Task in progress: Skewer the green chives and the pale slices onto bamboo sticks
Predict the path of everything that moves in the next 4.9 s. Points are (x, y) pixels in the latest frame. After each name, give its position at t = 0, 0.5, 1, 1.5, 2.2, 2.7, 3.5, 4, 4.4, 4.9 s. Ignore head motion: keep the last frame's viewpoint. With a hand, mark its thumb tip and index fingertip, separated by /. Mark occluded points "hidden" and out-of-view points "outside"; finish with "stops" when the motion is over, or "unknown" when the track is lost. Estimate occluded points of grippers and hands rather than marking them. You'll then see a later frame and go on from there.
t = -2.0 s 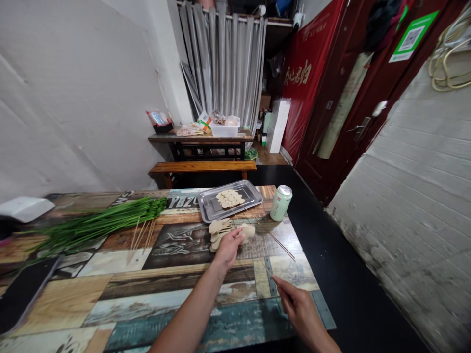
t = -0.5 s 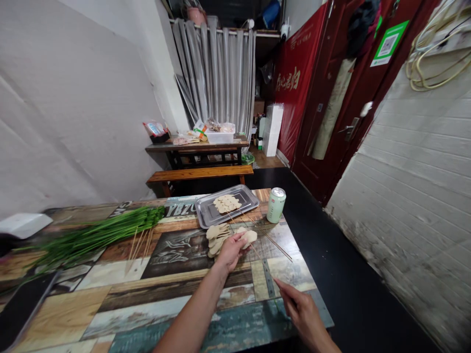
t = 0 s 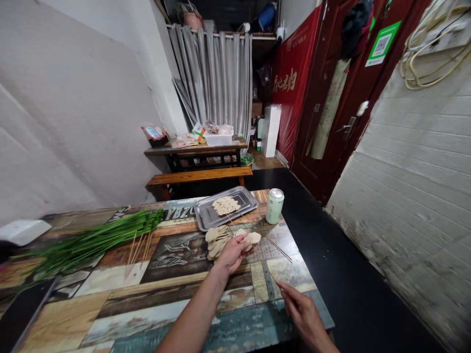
bamboo skewer: (272, 274) (273, 273) (276, 274) (278, 274) (277, 269) (277, 268) (277, 264) stops
pale oval slice: (252, 238) (254, 236) (257, 239) (258, 240) (259, 237) (261, 235) (262, 232) (263, 232) stops
left hand: (252, 242)/(253, 235) (253, 242)/(255, 233) (257, 245)/(258, 236) (260, 245)/(260, 237) (255, 236)/(259, 232) (258, 236)/(263, 232) (259, 232)/(260, 230) (261, 232)/(261, 234) (261, 233)/(261, 235) (263, 236)/(263, 236)
right hand: (284, 294)/(275, 284) (284, 292)/(276, 282) (288, 293)/(277, 284) (288, 292)/(279, 285) (289, 289)/(278, 280) (289, 288)/(279, 279) (289, 286)/(279, 274) (289, 284)/(280, 274) (287, 283)/(278, 272) (286, 281)/(278, 270)

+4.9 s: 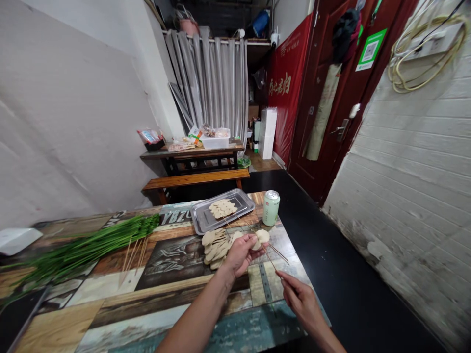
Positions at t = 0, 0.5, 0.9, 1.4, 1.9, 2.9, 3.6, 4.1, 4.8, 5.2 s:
right hand: (282, 283)/(275, 273) (282, 283)/(275, 273) (284, 287)/(275, 273) (284, 286)/(275, 273) (286, 291)/(277, 277) (292, 298)/(282, 284) (290, 298)/(281, 284) (290, 295)/(281, 281) stops

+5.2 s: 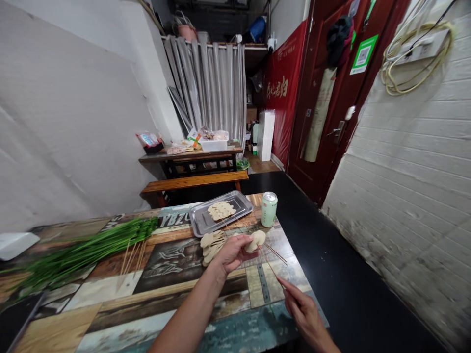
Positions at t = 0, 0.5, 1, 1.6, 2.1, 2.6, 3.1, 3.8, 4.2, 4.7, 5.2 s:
bamboo skewer: (272, 270) (273, 270) (273, 273) (263, 265) (262, 261) (263, 263) (265, 261) stops
pale oval slice: (257, 239) (257, 239) (256, 240) (253, 245) (254, 246) (255, 246) (258, 244) (261, 246) stops
left hand: (253, 238)/(256, 240) (253, 236)/(256, 237) (256, 241)/(253, 241) (253, 245)/(251, 246) (255, 247)/(253, 248) (253, 244)/(254, 247) (255, 243)/(256, 245) (259, 245)/(260, 247) (260, 245)/(263, 246) (262, 247)/(263, 245) (262, 249)/(264, 248)
right hand: (286, 294)/(276, 279) (286, 294)/(277, 279) (286, 297)/(278, 282) (268, 280)/(264, 267) (271, 281)/(264, 265) (271, 279)/(265, 276) (273, 277)/(267, 274) stops

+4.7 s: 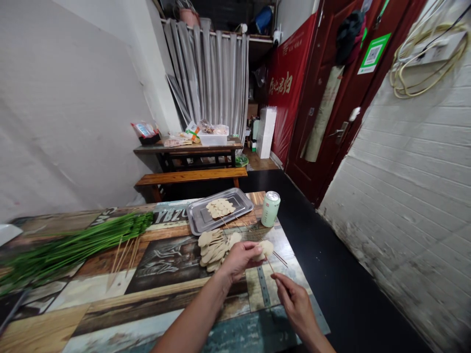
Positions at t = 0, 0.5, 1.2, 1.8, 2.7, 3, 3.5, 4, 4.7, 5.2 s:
bamboo skewer: (270, 266) (271, 266) (270, 266) (270, 267) (263, 268) (267, 272) (265, 265) (264, 263) (270, 264) (266, 275)
pale oval slice: (265, 249) (266, 250) (264, 252) (267, 254) (260, 256) (261, 257) (267, 266) (269, 270) (273, 269) (266, 277)
left hand: (265, 250)/(266, 248) (266, 252)/(267, 251) (261, 243)/(266, 247) (266, 252)/(266, 252) (260, 254)/(258, 255) (262, 254)/(260, 255) (268, 264)/(265, 266) (271, 268)/(267, 269) (239, 242)/(231, 242) (234, 239)/(233, 242)
right hand: (278, 283)/(270, 277) (278, 283)/(271, 279) (277, 281)/(270, 279) (275, 280)/(268, 279) (271, 279)/(264, 281) (275, 287)/(268, 291) (275, 284)/(269, 291) (275, 283)/(273, 297) (281, 281)/(276, 290) (276, 285)/(273, 297)

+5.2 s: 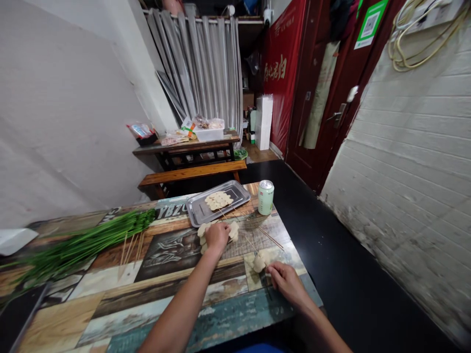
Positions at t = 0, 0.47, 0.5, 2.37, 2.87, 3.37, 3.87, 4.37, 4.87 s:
bamboo skewer: (261, 259) (261, 258) (261, 258) hidden (259, 267) (259, 273) stops
pale oval slice: (261, 261) (261, 260) (261, 260) hidden (260, 274) (258, 279) stops
pale oval slice: (233, 229) (236, 228) (236, 228) (223, 226) (241, 233) (247, 239) (248, 237) stops
left hand: (230, 228)/(230, 231) (234, 226)/(233, 228) (234, 225)/(233, 228) (217, 231)/(215, 230) (236, 236)/(236, 231) (242, 240)/(244, 234) (243, 239)/(246, 233) (245, 241)/(248, 234) (246, 241)/(248, 235)

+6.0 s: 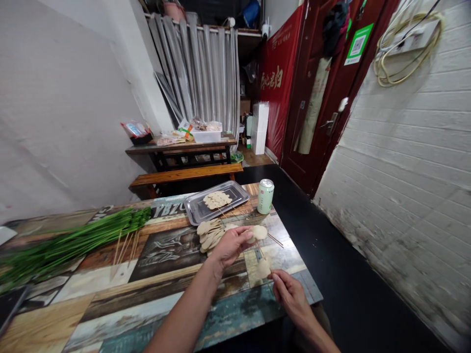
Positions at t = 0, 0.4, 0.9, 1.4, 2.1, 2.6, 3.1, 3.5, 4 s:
pale oval slice: (263, 268) (265, 267) (266, 267) (265, 268) (264, 260) (265, 255) (267, 255) (269, 254) (263, 261)
pale oval slice: (258, 232) (259, 233) (261, 234) (261, 235) (265, 243) (262, 242) (263, 241) (263, 241) (256, 249)
pale oval slice: hidden hidden hidden (235, 229) (235, 229) (235, 229) (235, 229) (241, 227) (246, 232)
left hand: (255, 234)/(258, 228) (256, 234)/(259, 228) (257, 231)/(260, 229) (258, 234)/(260, 232) (261, 241)/(263, 241) (231, 227)/(231, 225) (237, 230)/(238, 231) (239, 227)/(239, 227) (246, 235)/(245, 227)
right hand: (273, 275)/(266, 278) (275, 274)/(267, 277) (275, 276)/(267, 278) (274, 275)/(267, 278) (272, 270)/(267, 276) (273, 265)/(267, 268) (275, 263)/(270, 269) (275, 264)/(270, 270) (271, 271)/(265, 274)

